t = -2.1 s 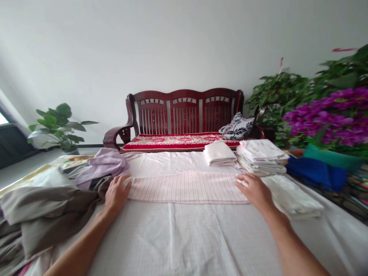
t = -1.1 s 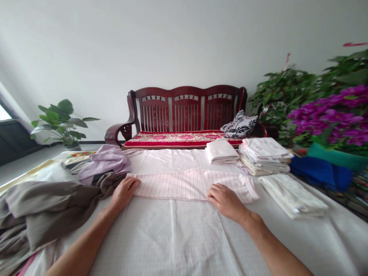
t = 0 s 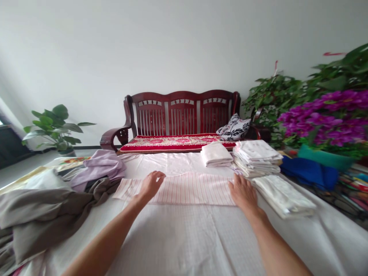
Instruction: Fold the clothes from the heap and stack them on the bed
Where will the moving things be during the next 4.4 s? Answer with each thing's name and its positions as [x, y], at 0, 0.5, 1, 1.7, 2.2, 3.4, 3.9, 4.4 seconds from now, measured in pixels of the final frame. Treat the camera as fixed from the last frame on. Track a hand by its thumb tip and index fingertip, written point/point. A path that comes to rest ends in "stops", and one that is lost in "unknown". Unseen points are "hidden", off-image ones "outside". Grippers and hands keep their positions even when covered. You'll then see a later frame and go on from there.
pink striped pants: [187, 189] [192, 190] [192, 191] [192, 191] [184, 189] [182, 189] [181, 188] [197, 187]
left hand: [163, 176]/[165, 178] [193, 171]/[187, 176] [192, 174]/[195, 174] [191, 178]/[193, 171] [162, 189]/[164, 178] [129, 185]/[121, 185] [125, 182]/[123, 180] [181, 180]/[176, 170]
right hand: [231, 181]/[234, 173] [233, 184]/[233, 177] [233, 184]/[233, 178] [233, 183]/[233, 174] [221, 187]/[221, 178] [224, 186]/[221, 179] [226, 185]/[220, 180] [202, 185]/[197, 185]

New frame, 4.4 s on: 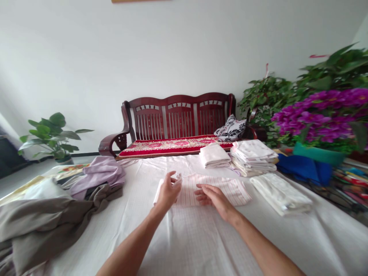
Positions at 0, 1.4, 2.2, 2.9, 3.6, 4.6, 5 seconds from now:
pink striped pants: [197, 189] [213, 190] [211, 192] [187, 183] [186, 189] [185, 188] [191, 190]
left hand: [181, 182]/[175, 173] [191, 196]/[191, 186] [185, 185]/[182, 185] [161, 180]/[160, 181] [175, 192]/[174, 181] [178, 176]/[179, 175] [195, 180]/[192, 173]
right hand: [202, 186]/[196, 187] [239, 183]/[237, 172] [243, 188]/[244, 190] [216, 181]/[216, 176] [199, 190]/[197, 179] unknown

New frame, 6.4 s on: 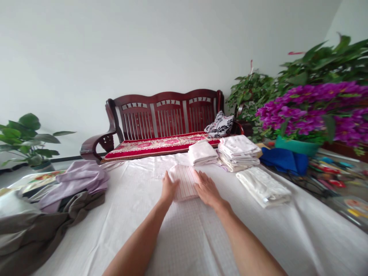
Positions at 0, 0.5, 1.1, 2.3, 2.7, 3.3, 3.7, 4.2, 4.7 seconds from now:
pink striped pants: [186, 183] [188, 177] [183, 177] [201, 146] stops
left hand: [179, 180]/[172, 172] [184, 173]/[184, 171] [176, 175]/[178, 173] [168, 185]/[167, 181] [169, 185]/[168, 183] [170, 187]/[170, 186] [168, 188]/[170, 186] [126, 185]/[130, 174] [95, 182]/[96, 179]
right hand: [196, 184]/[195, 171] [198, 181]/[199, 168] [193, 177]/[189, 173] [207, 142]/[209, 143] [206, 141]/[207, 136] [202, 146]/[202, 144] [189, 170]/[188, 165] [186, 189]/[183, 182] [186, 188]/[183, 182]

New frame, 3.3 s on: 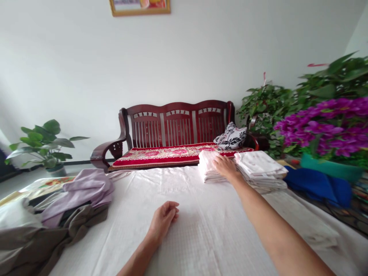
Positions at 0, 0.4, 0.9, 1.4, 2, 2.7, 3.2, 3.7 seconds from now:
lilac ribbed pants: [82, 191] [82, 191] [82, 191] [85, 187] [145, 204] [155, 203] [159, 210] [164, 232]
left hand: [178, 209]/[178, 206] [176, 210]/[178, 206] [130, 201]/[136, 188] [100, 194]/[100, 191] [157, 231]/[174, 231] [167, 197]/[164, 197] [152, 190]/[161, 193] [162, 206]/[165, 211]
right hand: [214, 161]/[213, 158] [200, 189]/[198, 182] [197, 211]/[193, 202] [197, 210]/[192, 202] [199, 207]/[193, 200] [191, 215]/[185, 207] [196, 200]/[189, 198] [194, 198]/[193, 189]

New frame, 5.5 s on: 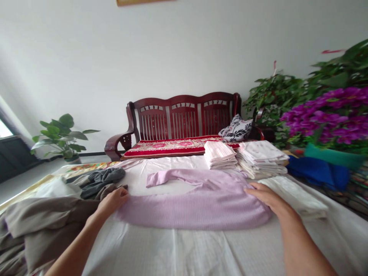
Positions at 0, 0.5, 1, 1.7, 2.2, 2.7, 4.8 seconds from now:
lilac ribbed pants: [198, 203] [200, 203] [198, 203] [198, 203] [192, 203] [194, 206] [190, 193]
left hand: [128, 195]/[126, 197] [151, 177]/[148, 174] [146, 180]/[145, 178] [147, 178]/[145, 180] [130, 191]/[130, 189] [131, 195]/[131, 193] [127, 199]/[134, 200]

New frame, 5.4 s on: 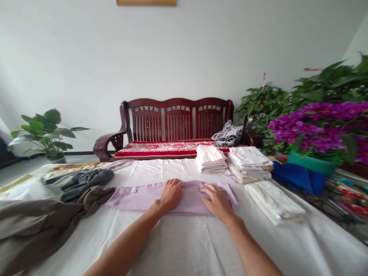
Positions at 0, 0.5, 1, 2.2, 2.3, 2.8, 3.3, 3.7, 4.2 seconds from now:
lilac ribbed pants: [187, 198] [185, 198] [184, 197] [176, 195] [176, 195] [177, 195] [172, 195] [174, 194] [177, 195]
left hand: [183, 187]/[184, 188] [185, 180]/[182, 184] [190, 174]/[188, 178] [139, 183]/[139, 182] [143, 181]/[146, 179] [148, 195]/[146, 184] [151, 192]/[152, 183] [155, 202]/[156, 189] [152, 203]/[155, 191]
right hand: [205, 197]/[199, 191] [210, 195]/[202, 190] [210, 196]/[202, 191] [207, 193]/[206, 185] [207, 193]/[206, 185] [206, 193]/[206, 185] [185, 191]/[183, 183] [192, 191]/[193, 181] [231, 185]/[233, 181]

